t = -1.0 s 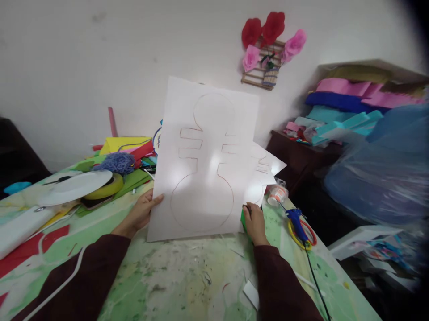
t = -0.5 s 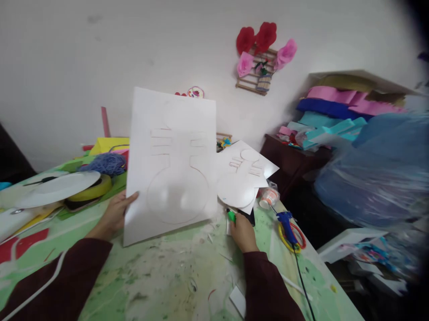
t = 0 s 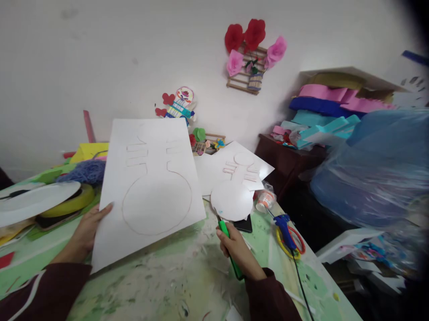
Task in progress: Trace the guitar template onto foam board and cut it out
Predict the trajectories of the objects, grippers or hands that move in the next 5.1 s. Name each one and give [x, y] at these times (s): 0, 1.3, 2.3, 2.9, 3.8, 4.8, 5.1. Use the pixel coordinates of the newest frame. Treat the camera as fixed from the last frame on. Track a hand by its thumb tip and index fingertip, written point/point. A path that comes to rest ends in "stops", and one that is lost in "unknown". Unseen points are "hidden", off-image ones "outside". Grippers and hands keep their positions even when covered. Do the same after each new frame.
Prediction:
white foam board with traced guitar outline: [151, 178] [173, 191] [172, 187] [174, 187] [174, 187] [172, 190] [176, 194]
green utility knife: [229, 245] [221, 239] [220, 235] [218, 232] [216, 233] [219, 227] [222, 226]
left hand: [117, 205]/[116, 203] [139, 215]/[140, 208] [135, 214]/[137, 206] [135, 213]/[137, 207] [135, 214]/[137, 206] [135, 215]/[135, 206] [139, 215]/[140, 207]
right hand: [218, 228]/[219, 231] [219, 237]/[223, 224] [212, 235]/[213, 228] [212, 235]/[212, 226] [212, 237]/[210, 231] [215, 232]/[217, 218] [215, 231]/[218, 222]

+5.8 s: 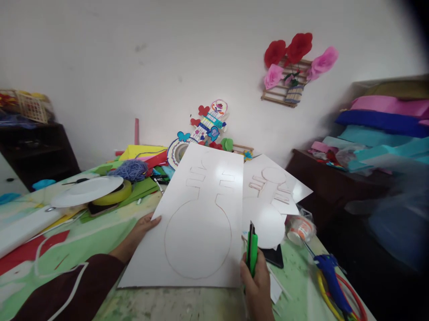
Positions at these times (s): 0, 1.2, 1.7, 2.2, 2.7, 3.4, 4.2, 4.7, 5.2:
white foam board with traced guitar outline: [200, 203] [203, 200] [204, 198] [200, 198] [202, 194] [204, 196] [215, 196] [230, 213] [224, 211]
green utility knife: [252, 253] [262, 245] [234, 237] [192, 244] [218, 244] [213, 269] [246, 259] [242, 272] [213, 271]
left hand: [165, 218]/[168, 211] [164, 220]/[168, 213] [175, 216]/[176, 213] [174, 216]/[176, 213] [169, 215]/[169, 207] [173, 220]/[172, 211] [160, 213]/[167, 202] [176, 226]/[181, 226] [179, 230]/[181, 227]
right hand: [242, 262]/[246, 251] [253, 250]/[255, 246] [227, 251]/[229, 236] [191, 254]/[191, 255] [215, 250]/[217, 255] [215, 275]/[216, 275] [232, 256]/[243, 258] [232, 254]/[242, 260] [211, 277]/[214, 274]

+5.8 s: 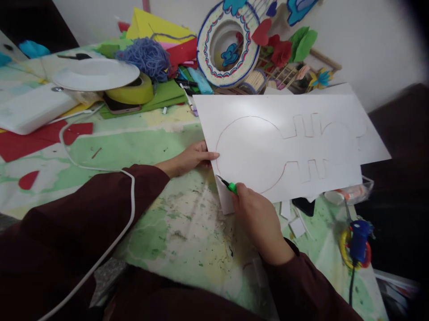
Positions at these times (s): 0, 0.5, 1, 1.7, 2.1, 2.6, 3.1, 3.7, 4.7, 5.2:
white foam board with traced guitar outline: [283, 149] [284, 149] [285, 149] [280, 158] [277, 162] [277, 172] stops
green utility knife: [234, 188] [230, 186] [231, 189] [265, 210] [268, 213] [278, 221] [262, 205] [237, 212] [218, 201] [223, 205]
right hand: [234, 195]/[237, 197] [231, 193]/[235, 196] [237, 198]/[237, 198] [260, 213]/[262, 213] [261, 214]/[265, 212] [271, 222]/[278, 230] [259, 210]/[262, 214] [240, 216]/[241, 218] [232, 208]/[223, 203] [239, 215]/[229, 210]

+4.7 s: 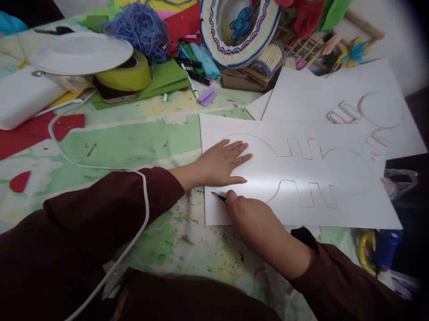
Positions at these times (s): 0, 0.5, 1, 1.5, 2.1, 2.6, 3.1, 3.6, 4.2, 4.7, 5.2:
white foam board with traced guitar outline: [295, 170] [295, 170] [295, 170] [295, 170] [295, 170] [334, 169] [279, 180] [294, 212] [289, 199] stops
green utility knife: [227, 202] [232, 206] [242, 213] [253, 220] [367, 257] [404, 252] [313, 279] [249, 219] [225, 200] [205, 184] [201, 181]
right hand: [242, 210]/[232, 204] [250, 218]/[239, 211] [260, 226]/[251, 221] [269, 234]/[262, 229] [354, 226]/[358, 237] [390, 227]/[413, 235] [298, 265]/[298, 262] [246, 221]/[240, 210] [226, 205]/[228, 203] [213, 189]/[211, 185] [213, 189]/[208, 183]

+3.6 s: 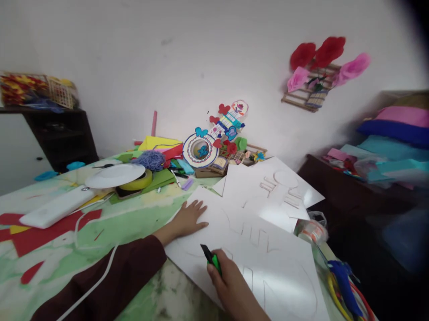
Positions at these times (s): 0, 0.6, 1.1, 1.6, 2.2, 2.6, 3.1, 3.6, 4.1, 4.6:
white foam board with traced guitar outline: [248, 254] [238, 242] stops
green utility knife: [214, 263] [199, 254] [184, 247] [181, 244] [180, 241] [180, 244] [180, 245] [180, 244] [183, 245] [190, 253]
right hand: [212, 263]/[209, 259] [198, 257]/[202, 258] [190, 249]/[189, 248] [190, 249]/[186, 247] [187, 253]/[184, 248] [190, 259]/[186, 245] [190, 259]/[185, 247] [190, 251]/[186, 246] [192, 255]/[188, 249] [202, 265]/[196, 259]

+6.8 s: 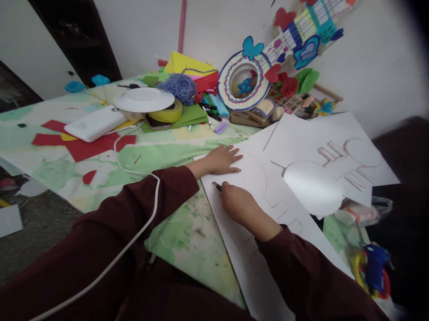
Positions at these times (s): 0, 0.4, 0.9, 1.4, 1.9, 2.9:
green utility knife: [219, 188] [222, 193] [219, 191] [224, 200] [234, 219] outside
right hand: [224, 193]/[224, 193] [231, 202]/[227, 198] [226, 203]/[223, 198] [234, 214]/[228, 207] [245, 232]/[239, 226] [328, 282]/[337, 301]

